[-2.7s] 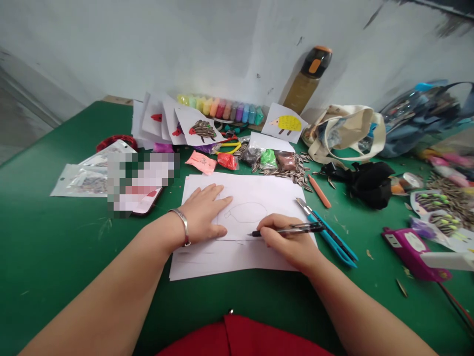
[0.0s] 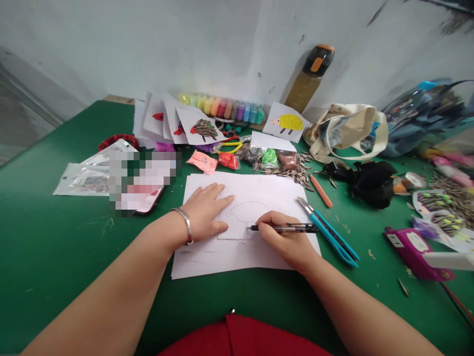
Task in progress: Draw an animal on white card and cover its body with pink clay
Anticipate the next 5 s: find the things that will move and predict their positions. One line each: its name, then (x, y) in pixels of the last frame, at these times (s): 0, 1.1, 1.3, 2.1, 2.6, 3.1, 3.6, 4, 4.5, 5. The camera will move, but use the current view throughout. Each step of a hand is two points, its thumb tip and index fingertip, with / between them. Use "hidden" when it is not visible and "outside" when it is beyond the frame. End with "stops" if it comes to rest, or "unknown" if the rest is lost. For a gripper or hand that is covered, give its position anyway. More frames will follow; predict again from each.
black pen: (282, 227) (294, 220) (305, 216) (298, 218) stops
right hand: (263, 226)/(257, 231) (271, 217)/(267, 221) (279, 214)/(277, 220) (275, 218)/(272, 223) (276, 223)/(273, 229) (279, 214)/(276, 220) (278, 217)/(274, 223) (277, 219)/(275, 226) stops

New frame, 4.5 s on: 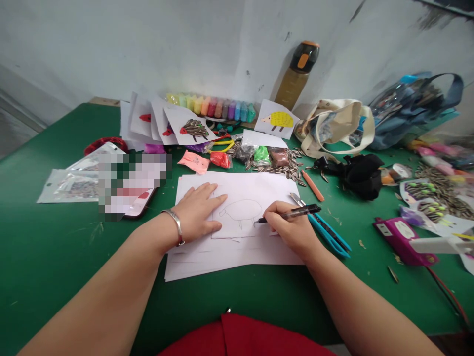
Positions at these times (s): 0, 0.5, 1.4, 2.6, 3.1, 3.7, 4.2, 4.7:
black pen: (289, 214) (290, 214) (287, 213) (287, 207) (283, 191) stops
left hand: (219, 224)/(225, 198) (219, 224)/(226, 198) (218, 224)/(225, 198) (214, 220)/(224, 195) (219, 221)/(223, 194) (219, 218)/(222, 195) (218, 213)/(222, 201) (219, 206)/(220, 198)
right hand: (269, 216)/(266, 222) (270, 218)/(268, 224) (268, 216)/(267, 223) (294, 199)/(278, 189) (269, 212)/(258, 207) (267, 212)/(258, 212) (265, 210)/(257, 212) (263, 210)/(257, 212)

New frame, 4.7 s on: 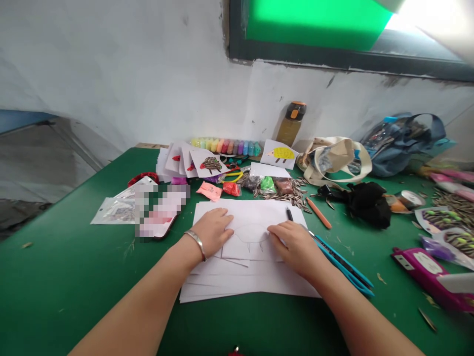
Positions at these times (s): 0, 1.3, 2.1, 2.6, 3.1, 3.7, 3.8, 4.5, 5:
bag of pink clay: (179, 181) (176, 177) (243, 212) (243, 225) (244, 229) (244, 227) (245, 228) stops
left hand: (232, 230)/(233, 223) (182, 181)/(173, 176) (244, 219)/(242, 204) (255, 226)/(252, 224) (256, 226)/(254, 227) (254, 226)/(252, 224) (254, 227)/(252, 225) (252, 226)/(250, 229) (255, 230)/(251, 231)
right hand: (272, 235)/(267, 237) (273, 241)/(265, 241) (276, 216)/(265, 216) (253, 221)/(249, 228) (255, 221)/(256, 235) (257, 221)/(259, 227) (258, 220)/(260, 228) (260, 219)/(260, 229) (259, 229)/(259, 235)

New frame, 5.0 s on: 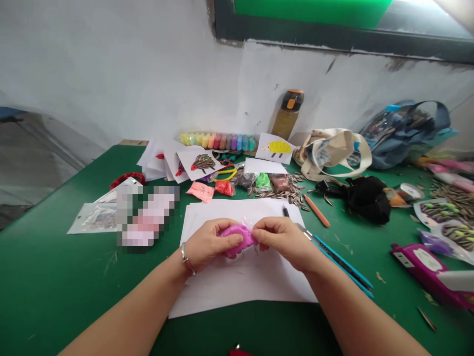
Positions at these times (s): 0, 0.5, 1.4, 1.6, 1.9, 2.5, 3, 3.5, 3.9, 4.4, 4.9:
left hand: (248, 237)/(245, 235) (248, 242)/(247, 237) (248, 245)/(246, 240) (248, 246)/(247, 240) (247, 246)/(247, 239) (248, 249)/(248, 255) (250, 248)/(252, 249) (252, 250)/(254, 248) (247, 245)/(251, 244) (248, 242)/(252, 246) (248, 244)/(252, 248)
right hand: (253, 234)/(254, 240) (256, 233)/(261, 243) (252, 239)/(254, 245) (250, 244)/(250, 247) (250, 232)/(252, 244) (245, 241)/(246, 254) (245, 242)/(248, 251) (247, 246)/(249, 251) (251, 232)/(245, 247) (248, 233)/(248, 249) (248, 234)/(249, 250)

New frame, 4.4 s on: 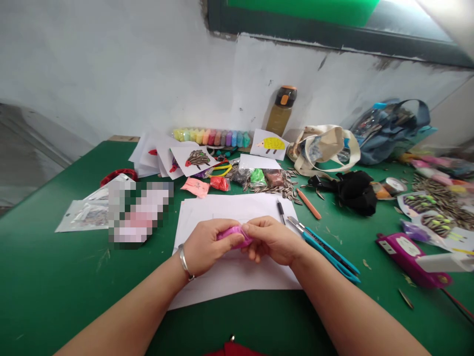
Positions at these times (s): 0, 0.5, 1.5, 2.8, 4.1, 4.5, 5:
bag of pink clay: (233, 234) (235, 236) (236, 238) (234, 239) (230, 229) (228, 222) (231, 228)
left hand: (243, 235)/(246, 239) (243, 237)/(246, 240) (245, 239)/(248, 235) (245, 239)/(246, 238) (239, 229)/(238, 226) (230, 209)/(232, 218) (239, 217)/(238, 222)
right hand: (243, 226)/(242, 242) (242, 227)/(243, 243) (240, 237)/(245, 241) (240, 241)/(243, 244) (253, 231)/(247, 227) (257, 215)/(251, 215) (244, 220)/(246, 229)

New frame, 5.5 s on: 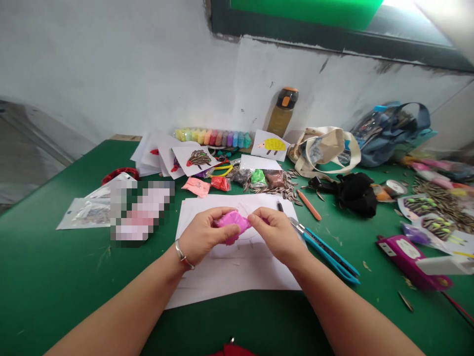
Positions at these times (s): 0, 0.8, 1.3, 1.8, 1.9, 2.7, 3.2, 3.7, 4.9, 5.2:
bag of pink clay: (233, 224) (213, 195) stops
small lump of pink clay: hidden (265, 218) hidden hidden hidden hidden hidden (250, 209) (246, 218) (246, 219)
left hand: (243, 225)/(240, 213) (215, 199)/(206, 182) (220, 185)/(255, 196) (213, 195)/(232, 181) (206, 200)/(222, 179) (226, 196)/(254, 192) (230, 199)/(250, 204) (250, 208)/(253, 209) (252, 207)/(255, 219) (259, 218)/(251, 203)
right hand: (249, 217)/(251, 228) (262, 203)/(254, 205) (229, 220)/(225, 192) (198, 250)/(205, 198) (195, 253)/(201, 197) (212, 234)/(215, 190) (235, 221)/(234, 210) (251, 215)/(245, 207) (248, 215)/(239, 211) (250, 215)/(242, 202)

